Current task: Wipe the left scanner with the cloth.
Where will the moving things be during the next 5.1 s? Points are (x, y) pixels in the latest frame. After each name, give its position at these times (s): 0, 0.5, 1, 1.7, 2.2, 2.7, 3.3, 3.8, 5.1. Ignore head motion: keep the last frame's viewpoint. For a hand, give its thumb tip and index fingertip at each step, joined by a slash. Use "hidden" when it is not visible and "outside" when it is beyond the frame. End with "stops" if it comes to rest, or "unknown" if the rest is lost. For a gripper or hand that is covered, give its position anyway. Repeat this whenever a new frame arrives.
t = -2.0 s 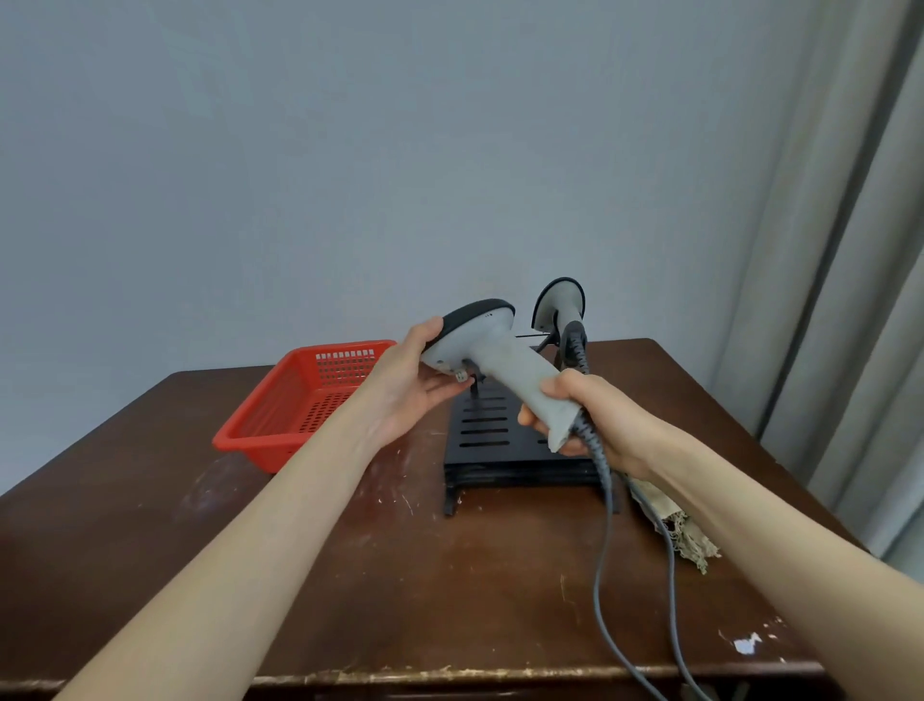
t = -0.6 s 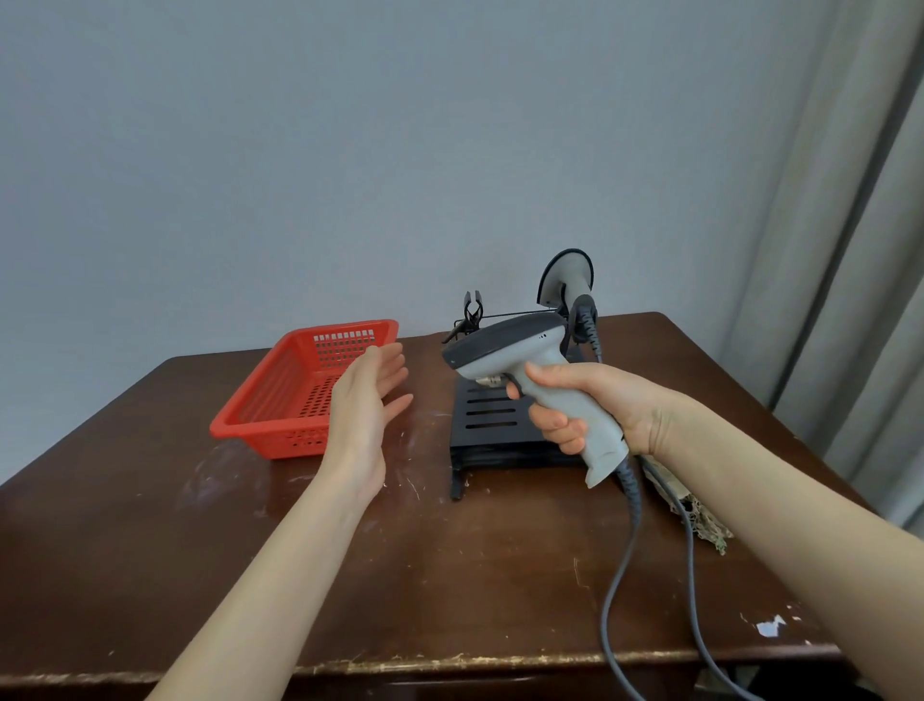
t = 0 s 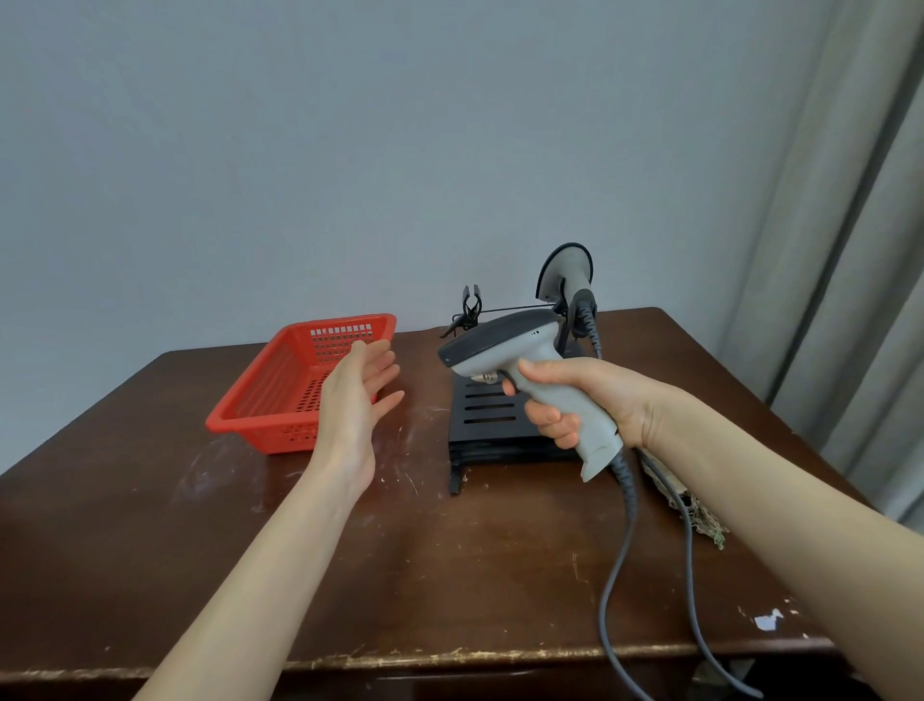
gray corded barcode scanner: (539, 371) (536, 371) (516, 367) (514, 367) (513, 363) (512, 367) (511, 367) (524, 349) (546, 330)
beige frayed cloth: (683, 500) (683, 500) (683, 500) (683, 500) (683, 500) (683, 500) (683, 500) (683, 500) (703, 488)
left hand: (358, 342)/(390, 339) (361, 322)/(397, 326) (313, 312)/(393, 332) (321, 307)/(403, 329) (322, 308)/(402, 332) (323, 307)/(405, 332) (323, 305)/(405, 330) (332, 316)/(398, 327) (568, 338)/(565, 333)
right hand: (513, 368)/(508, 393) (507, 368)/(499, 396) (486, 378)/(477, 400) (477, 384)/(480, 401) (478, 376)/(461, 392) (483, 384)/(480, 403) (480, 388)/(480, 403) (502, 324)/(473, 364) (646, 465)/(686, 450)

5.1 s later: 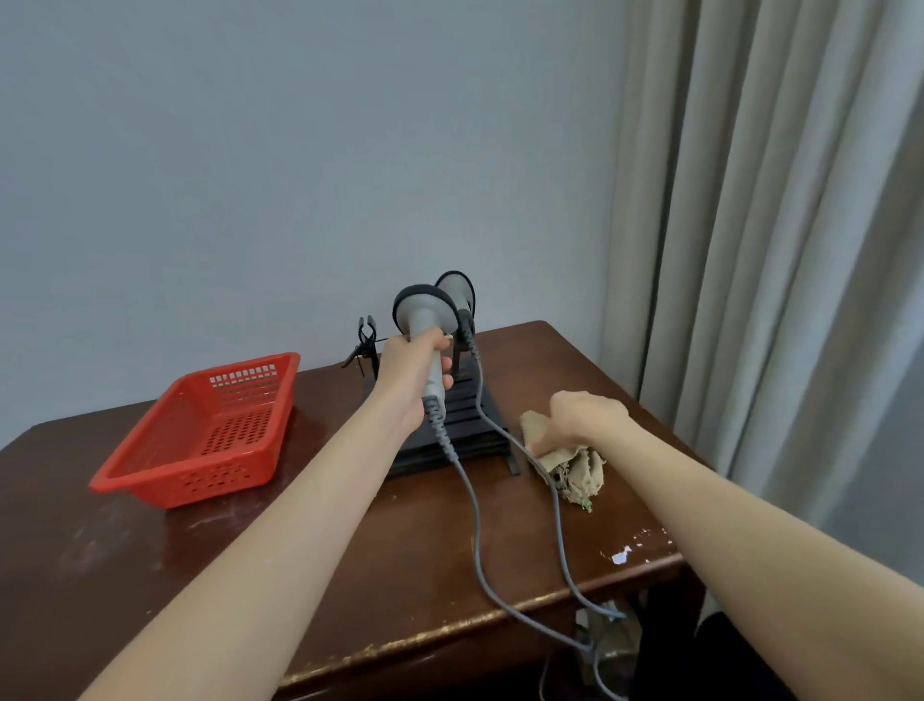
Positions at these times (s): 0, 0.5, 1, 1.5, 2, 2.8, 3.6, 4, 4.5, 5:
gray corded barcode scanner: (429, 344) (405, 344) (412, 335) (399, 343) (398, 358) (389, 354) (401, 366) (397, 365) (393, 369) (398, 364)
beige frayed cloth: (566, 457) (519, 328) (438, 357) (437, 375) (440, 382) (437, 384) (435, 377) (430, 378) (431, 385) (436, 388)
left hand: (447, 349)/(446, 345) (402, 334)/(425, 339) (399, 328)/(421, 330) (391, 339)/(410, 343) (393, 351)/(413, 355) (375, 343)/(413, 354) (420, 392)/(412, 356) (414, 397)/(385, 335) (411, 396)/(374, 341) (424, 393)/(379, 346)
right hand: (531, 450)/(562, 432) (518, 318)/(510, 288) (420, 350)/(389, 337) (410, 364)/(386, 361) (414, 367)/(393, 365) (416, 378)/(399, 376) (424, 348)/(394, 336) (421, 342)/(393, 331) (400, 357)/(373, 353) (396, 386)/(374, 377)

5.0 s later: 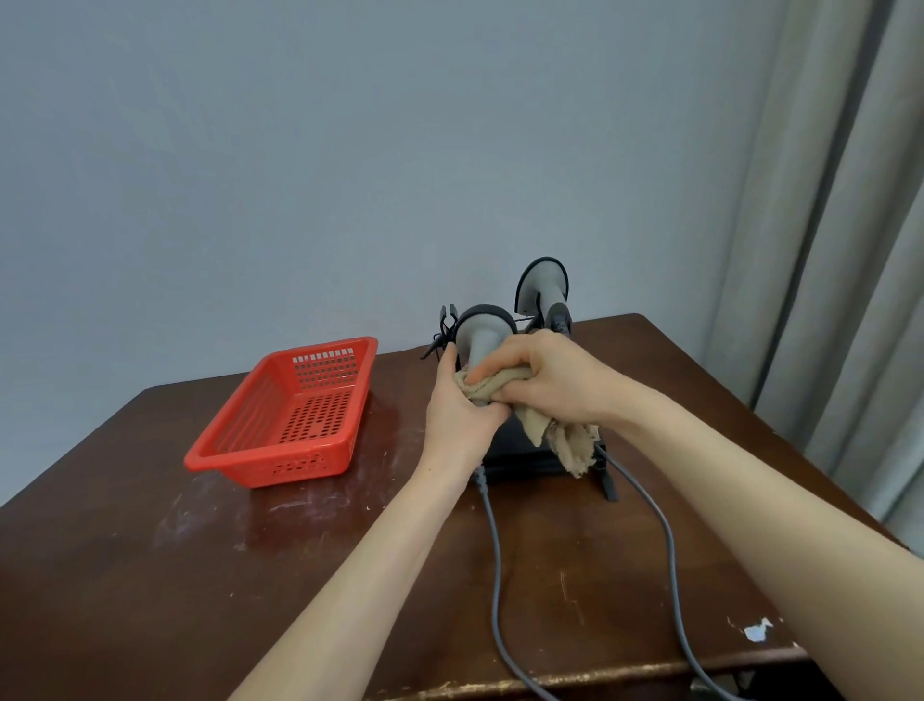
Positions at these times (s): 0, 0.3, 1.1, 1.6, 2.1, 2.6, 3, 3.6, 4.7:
gray corded barcode scanner: (484, 364) (483, 367) (479, 360) (466, 363) (451, 361) (465, 352) stops
beige frayed cloth: (546, 416) (541, 400) (540, 383) (528, 397) (531, 401) (524, 404) (520, 411) (517, 445) (534, 417)
left hand: (512, 401)/(462, 342) (509, 403)/(467, 338) (500, 405)/(496, 360) (428, 345)/(480, 357) (440, 366)/(451, 370) (443, 368)/(463, 375) (446, 372)/(467, 379) (443, 381)/(467, 385) (446, 369)/(473, 382)
right hand: (483, 392)/(459, 381) (496, 360)/(470, 347) (498, 340)/(483, 326) (487, 358)/(467, 345) (506, 348)/(497, 329) (496, 350)/(473, 335) (486, 365)/(461, 354) (459, 408)/(439, 403) (500, 370)/(480, 365)

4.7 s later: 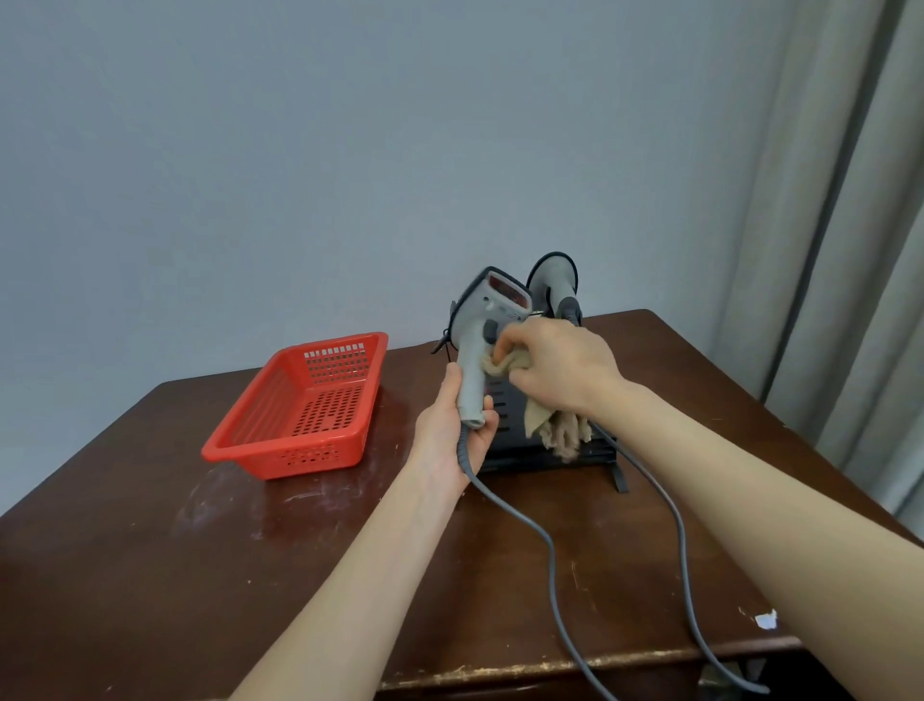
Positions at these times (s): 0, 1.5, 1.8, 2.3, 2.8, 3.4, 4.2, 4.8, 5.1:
gray corded barcode scanner: (475, 343) (480, 345) (479, 355) (488, 360) (490, 353) (491, 365) (498, 353) (496, 359) (490, 356)
beige frayed cloth: (546, 409) (547, 428) (548, 445) (551, 387) (547, 399) (558, 422) (581, 426) (569, 435) (564, 427)
left hand: (458, 362)/(484, 375) (466, 365)/(506, 380) (469, 374)/(500, 385) (479, 372)/(511, 388) (474, 366)/(505, 381) (475, 381)/(509, 394) (482, 364)/(521, 374) (480, 370)/(517, 380) (473, 367)/(512, 377)
right hand: (512, 362)/(492, 357) (482, 370)/(463, 367) (486, 399)/(455, 401) (526, 325)/(494, 318) (523, 338)/(489, 330) (514, 366)/(472, 368) (526, 371)/(489, 373) (518, 381)/(478, 380) (519, 377)/(481, 365)

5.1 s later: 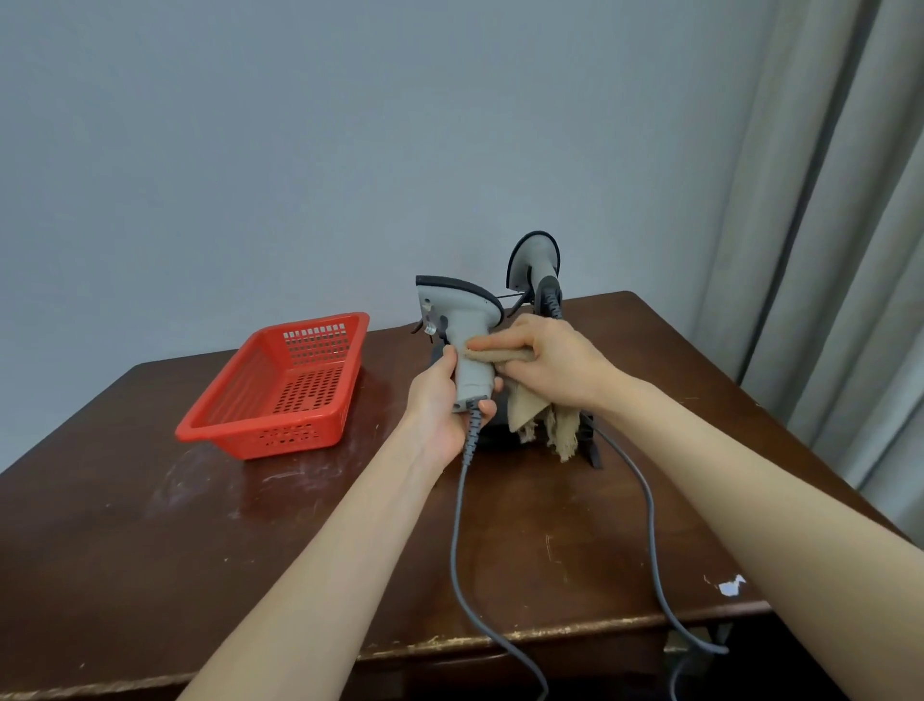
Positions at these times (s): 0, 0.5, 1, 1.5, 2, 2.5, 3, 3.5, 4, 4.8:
gray corded barcode scanner: (469, 337) (482, 328) (488, 327) (479, 329) (472, 333) (481, 332) (487, 332) (482, 340) (470, 344) (478, 335)
beige frayed cloth: (540, 406) (535, 364) (544, 380) (544, 398) (548, 424) (540, 382) (546, 379) (547, 399) (544, 425) (541, 375)
left hand: (452, 347)/(491, 357) (474, 355)/(498, 361) (480, 353)/(506, 359) (473, 354)/(501, 358) (465, 356)/(490, 360) (462, 344)/(499, 360) (479, 356)/(503, 366) (440, 339)/(506, 357) (429, 340)/(494, 357) (448, 335)/(500, 356)
right hand: (497, 357)/(459, 345) (511, 303)/(484, 291) (513, 314)/(477, 306) (502, 334)/(465, 331) (498, 377)/(464, 382) (506, 321)/(477, 313) (509, 317)/(481, 315) (508, 343)/(473, 340) (492, 374)/(456, 374) (521, 304)/(495, 294)

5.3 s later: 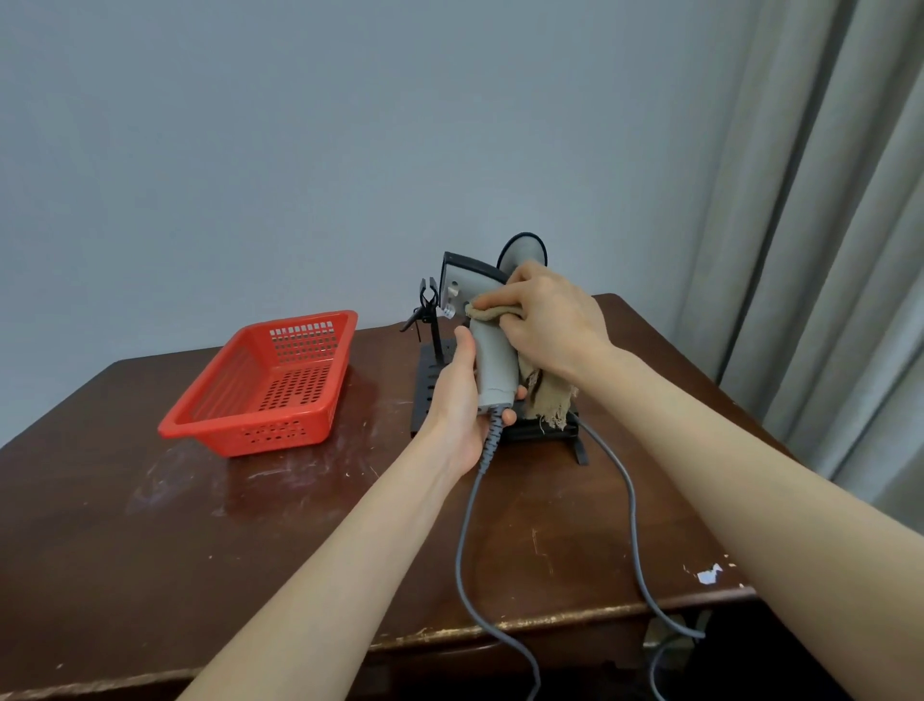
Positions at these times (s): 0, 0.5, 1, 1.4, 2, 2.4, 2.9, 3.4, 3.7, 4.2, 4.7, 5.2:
gray corded barcode scanner: (489, 328) (480, 333) (454, 345) (457, 341) (452, 333) (460, 339) (440, 331) (453, 347) (470, 353) stops
beige frayed cloth: (543, 379) (539, 397) (529, 378) (528, 425) (525, 389) (520, 408) (552, 408) (548, 365) (543, 362) (563, 370) stops
left hand: (468, 326)/(516, 351) (448, 328)/(504, 353) (434, 345)/(481, 369) (441, 347)/(474, 364) (436, 325)/(472, 350) (451, 339)/(478, 355) (435, 343)/(453, 349) (435, 321)/(480, 354) (448, 324)/(497, 356) (451, 329)/(502, 365) stops
right hand: (496, 300)/(468, 298) (500, 329)/(466, 327) (509, 317)/(487, 304) (475, 377)/(440, 377) (507, 330)/(485, 318) (466, 368)/(442, 364) (507, 347)/(483, 350) (530, 297)/(517, 283) (523, 290)/(492, 271) (536, 289)/(517, 285) (531, 296)/(510, 289) (521, 297)/(498, 290)

